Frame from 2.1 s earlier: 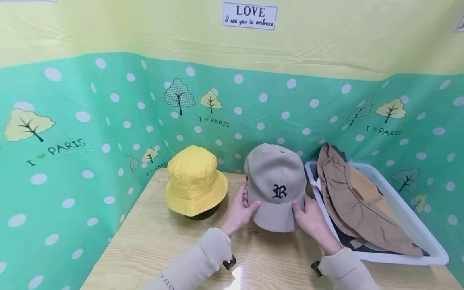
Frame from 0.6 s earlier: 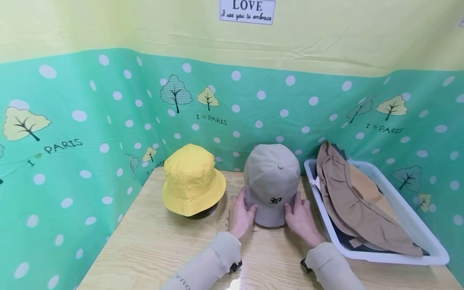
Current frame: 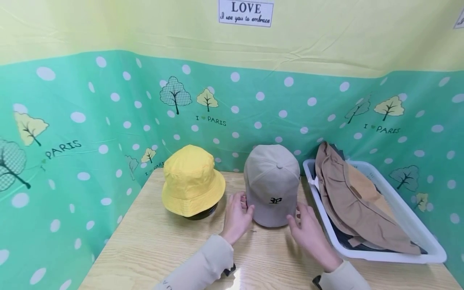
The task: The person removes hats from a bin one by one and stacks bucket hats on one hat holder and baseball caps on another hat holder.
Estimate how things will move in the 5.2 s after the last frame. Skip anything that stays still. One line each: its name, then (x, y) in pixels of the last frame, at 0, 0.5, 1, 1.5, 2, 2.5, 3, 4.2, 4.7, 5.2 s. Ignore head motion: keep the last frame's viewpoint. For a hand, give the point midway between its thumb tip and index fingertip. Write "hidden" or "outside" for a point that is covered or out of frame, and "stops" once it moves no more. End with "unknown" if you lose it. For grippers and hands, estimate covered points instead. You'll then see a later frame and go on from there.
tan sun hat with woven crown: (357, 201) (357, 201) (357, 201) (357, 201) (357, 201) (349, 188) (349, 187) (351, 181) (336, 191) (337, 190)
left hand: (248, 201) (259, 206) (281, 215) (304, 224) (326, 232) (331, 236) (331, 237) (331, 237) (331, 218) (332, 215)
right hand: (292, 209) (309, 213) (331, 202) (332, 193) (327, 196) (325, 202) (330, 199) (365, 185) (339, 197) (324, 199)

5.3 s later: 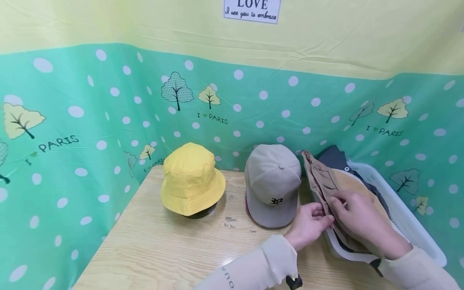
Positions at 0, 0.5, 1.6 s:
tan sun hat with woven crown: (348, 193) (348, 197) (348, 203)
right hand: (329, 202) (331, 219) (350, 201)

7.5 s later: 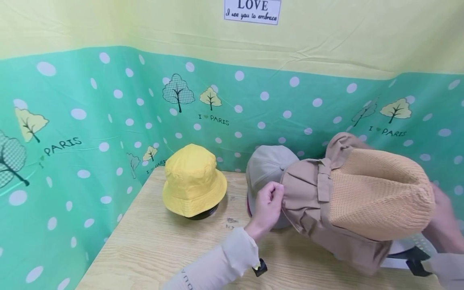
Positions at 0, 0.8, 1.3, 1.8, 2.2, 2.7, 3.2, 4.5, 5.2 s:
tan sun hat with woven crown: (359, 197) (285, 186) (248, 178) (216, 169) (199, 167) (192, 171) (189, 174) (191, 189) (191, 190)
left hand: (283, 191) (221, 179) (184, 168) (154, 157) (141, 157) (140, 163) (146, 174) (147, 188) (146, 186)

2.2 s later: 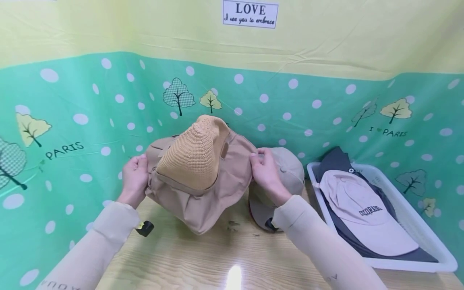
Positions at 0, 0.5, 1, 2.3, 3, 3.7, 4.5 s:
tan sun hat with woven crown: (199, 169) (192, 173) (190, 176) (192, 191) stops
left hand: (142, 160) (141, 165) (147, 177) (149, 190) (147, 189) (150, 187) (197, 201)
right hand: (251, 153) (235, 160) (230, 178) (232, 195) (234, 195) (238, 211) (285, 215)

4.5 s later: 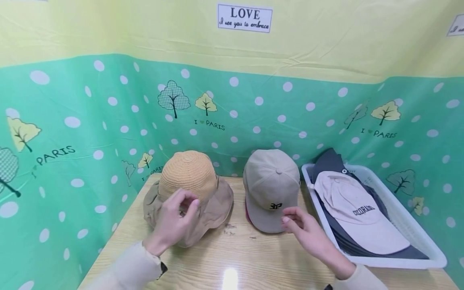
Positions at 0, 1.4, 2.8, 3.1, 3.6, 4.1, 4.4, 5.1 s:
white COLORADO baseball cap: (356, 209) (356, 209) (356, 209) (349, 208) (348, 204) (353, 196) (354, 191) (352, 185)
left hand: (194, 204) (291, 225) (329, 238) (332, 241) stops
right hand: (282, 216) (342, 190) (333, 199) (338, 202) (345, 198) (367, 191) (378, 188) (377, 183)

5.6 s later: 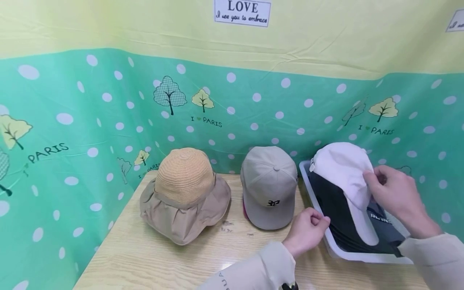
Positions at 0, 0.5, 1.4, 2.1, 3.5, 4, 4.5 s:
white COLORADO baseball cap: (347, 182) (337, 192) (340, 202) (340, 179) (275, 160) (273, 176) (270, 188)
left hand: (327, 223) (337, 217) (323, 212) (313, 181) (249, 166) (248, 185) (252, 200)
right hand: (369, 177) (357, 184) (369, 205) (360, 194) (296, 172) (295, 193) (287, 204)

